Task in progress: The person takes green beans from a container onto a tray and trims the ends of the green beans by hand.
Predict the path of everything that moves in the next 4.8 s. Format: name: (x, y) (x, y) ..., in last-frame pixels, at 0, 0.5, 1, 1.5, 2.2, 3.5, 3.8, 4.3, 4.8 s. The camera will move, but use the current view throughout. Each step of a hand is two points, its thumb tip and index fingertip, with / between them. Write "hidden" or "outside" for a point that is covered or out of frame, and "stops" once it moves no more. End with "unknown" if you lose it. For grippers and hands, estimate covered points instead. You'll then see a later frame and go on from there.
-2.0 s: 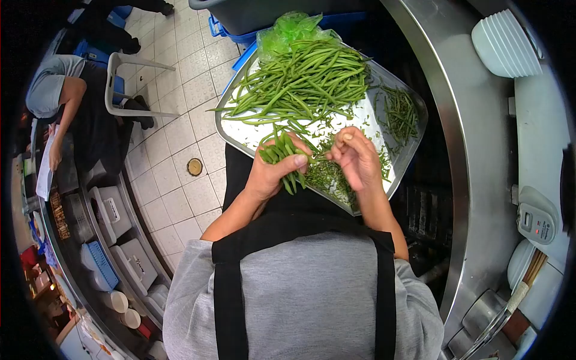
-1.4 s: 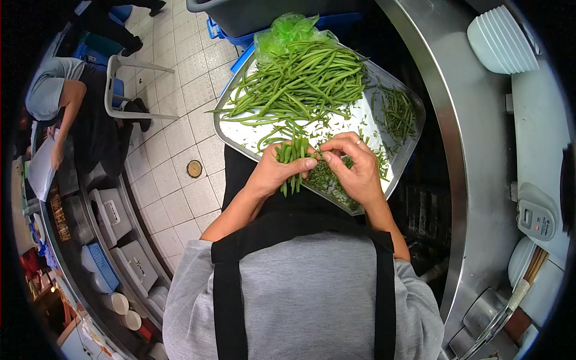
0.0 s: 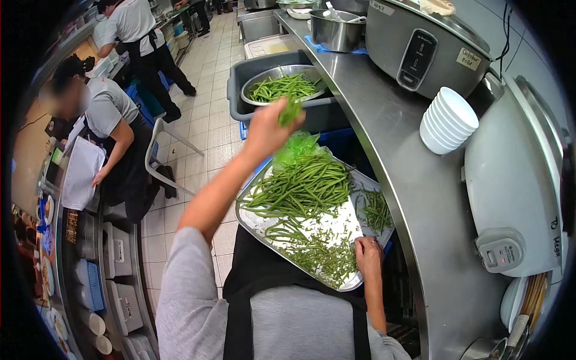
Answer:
small bunch of green beans: hidden hidden hidden hidden hidden (294, 229) (289, 232) (251, 219) (293, 240)
left hand: (303, 118)/(293, 110) (289, 141)/(287, 131) (294, 246)/(294, 243) (293, 261)/(293, 257) (289, 249)/(290, 246) (292, 226)/(297, 223) (294, 238)/(297, 233) (257, 214)/(260, 209) (295, 238)/(300, 230)
right hand: (358, 242)/(359, 240) (358, 242)/(359, 241) (357, 243)/(356, 243) (353, 245)/(354, 244) (353, 246)/(354, 245) (307, 247)/(305, 244) (317, 235)/(313, 239) (302, 226)/(305, 222) (306, 236)/(310, 235)

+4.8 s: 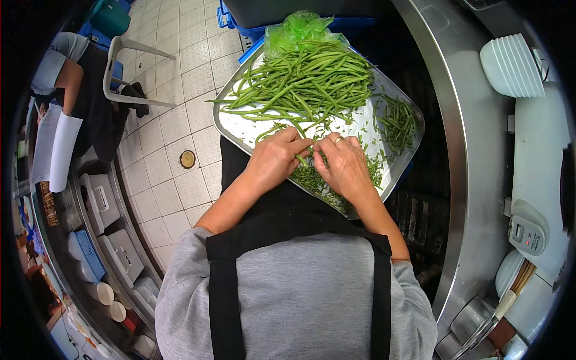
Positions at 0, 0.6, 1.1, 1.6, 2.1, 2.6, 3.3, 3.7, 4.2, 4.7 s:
small bunch of green beans: (299, 158) (296, 139) (292, 193) (259, 149) (298, 158) (306, 161) (316, 174) (290, 140) (291, 137) (251, 130)
left hand: (301, 154)/(310, 143) (303, 135)/(307, 138) (319, 181)/(324, 172) (271, 134)/(282, 136) (311, 156)/(310, 151) (317, 170)/(310, 165) (329, 169)/(329, 177) (302, 133)/(307, 136) (300, 140)/(306, 138) (260, 116)/(266, 115)
right hand: (318, 152)/(324, 152) (313, 151)/(310, 147) (323, 134)/(321, 139) (306, 133)/(309, 128) (332, 163)/(331, 156) (340, 155)/(337, 148) (371, 132)/(366, 131) (320, 164)/(316, 159) (330, 144)/(326, 141) (324, 153)/(326, 151)

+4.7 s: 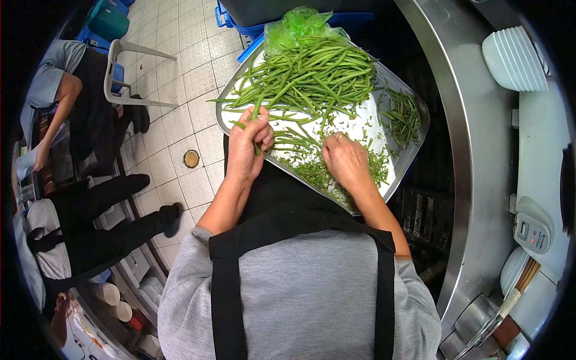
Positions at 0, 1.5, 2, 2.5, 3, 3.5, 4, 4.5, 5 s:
small bunch of green beans: (253, 128) (275, 131) (247, 146) (239, 128) (294, 148) (285, 139) (277, 134) (268, 132) (208, 125)
left hand: (262, 114)/(268, 112) (294, 124)/(304, 123) (272, 139)/(280, 133) (256, 117)/(258, 117) (308, 158)/(305, 146) (305, 143)/(305, 148) (297, 135)/(302, 135) (289, 133)/(293, 131) (215, 112)/(220, 112)
right hand: (327, 149)/(329, 147) (329, 151)/(324, 157) (314, 126)/(310, 138) (304, 148)/(312, 148) (318, 148)/(321, 148) (335, 126)/(330, 134) (329, 134)/(324, 140) (318, 152)/(314, 156) (297, 136)/(299, 131)

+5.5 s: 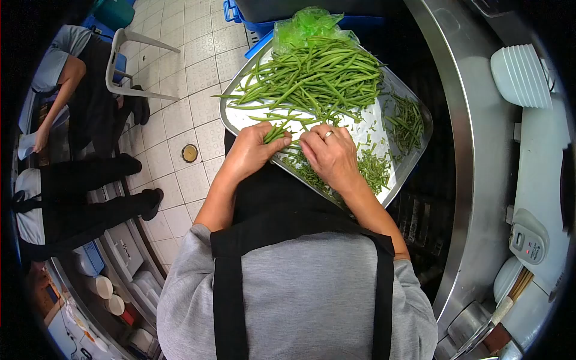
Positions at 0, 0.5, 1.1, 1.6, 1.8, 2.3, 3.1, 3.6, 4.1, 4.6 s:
small bunch of green beans: (273, 135) (278, 129) (278, 128) (273, 131) (293, 144) (283, 136) (263, 126) (289, 144) (295, 148) (274, 129)
left hand: (288, 140)/(286, 136) (299, 133)/(299, 136) (297, 129)/(300, 132) (292, 133)/(292, 133) (306, 153)/(305, 146) (305, 141)/(307, 145) (283, 122)/(288, 131) (302, 155)/(301, 146) (308, 157)/(304, 150) (295, 128)/(301, 130)
right hand: (306, 144)/(307, 139) (353, 130)/(354, 123) (328, 145)/(327, 145) (319, 156)/(322, 153) (321, 157)/(324, 153) (339, 146)/(339, 144) (333, 149)/(330, 146) (321, 159)/(323, 156) (339, 145)/(340, 143) (307, 168)/(308, 167)

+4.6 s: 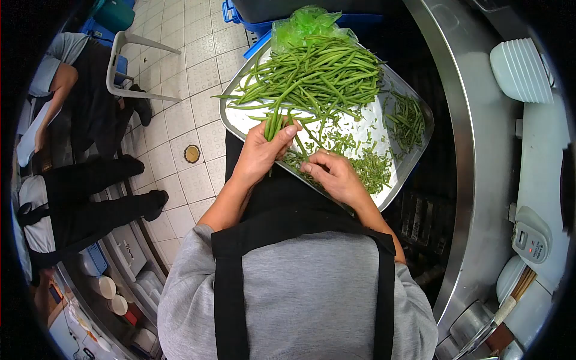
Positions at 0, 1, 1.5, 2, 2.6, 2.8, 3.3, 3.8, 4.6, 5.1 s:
small bunch of green beans: (273, 129) (248, 129) (289, 147) (299, 146) (281, 136) (288, 144) (292, 73) hidden hidden hidden
left hand: (293, 127)/(299, 129) (262, 112)/(264, 119) (302, 159)/(299, 151) (316, 159)/(314, 153) (300, 135)/(305, 138) (307, 139)/(307, 154) (314, 76)/(301, 84) (326, 7)/outside (278, 142)/(276, 128) (282, 137)/(281, 120)
right hand: (306, 167)/(307, 166) (302, 159)/(306, 151) (324, 160)/(323, 156) (333, 149)/(330, 147) (318, 161)/(315, 164) (347, 145)/(342, 152) (383, 160)/(386, 152) (394, 162)/(394, 159) (393, 158)/(392, 155) (389, 163)/(387, 162)

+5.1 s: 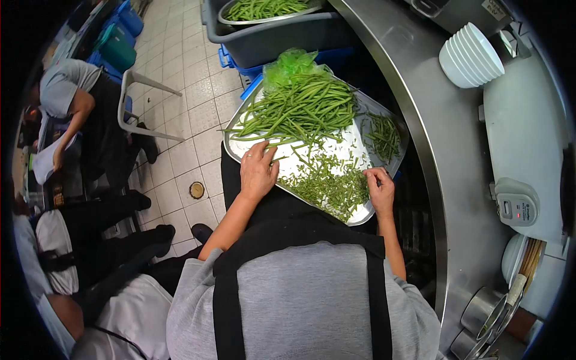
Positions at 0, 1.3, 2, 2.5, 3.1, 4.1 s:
heap of bean end trimmings: (329, 184) (341, 182) (349, 179) (348, 168) (361, 153) (377, 133)
left hand: (276, 162)/(274, 148) (281, 158)/(284, 148) (329, 182)/(338, 169) (316, 196)/(327, 172) (305, 160)/(307, 151) (272, 144)/(268, 113)
right hand: (369, 173)/(367, 173) (360, 161)/(362, 154) (366, 171)/(365, 161) (353, 190)/(345, 181) (317, 189)/(307, 177) (318, 153)/(323, 137)

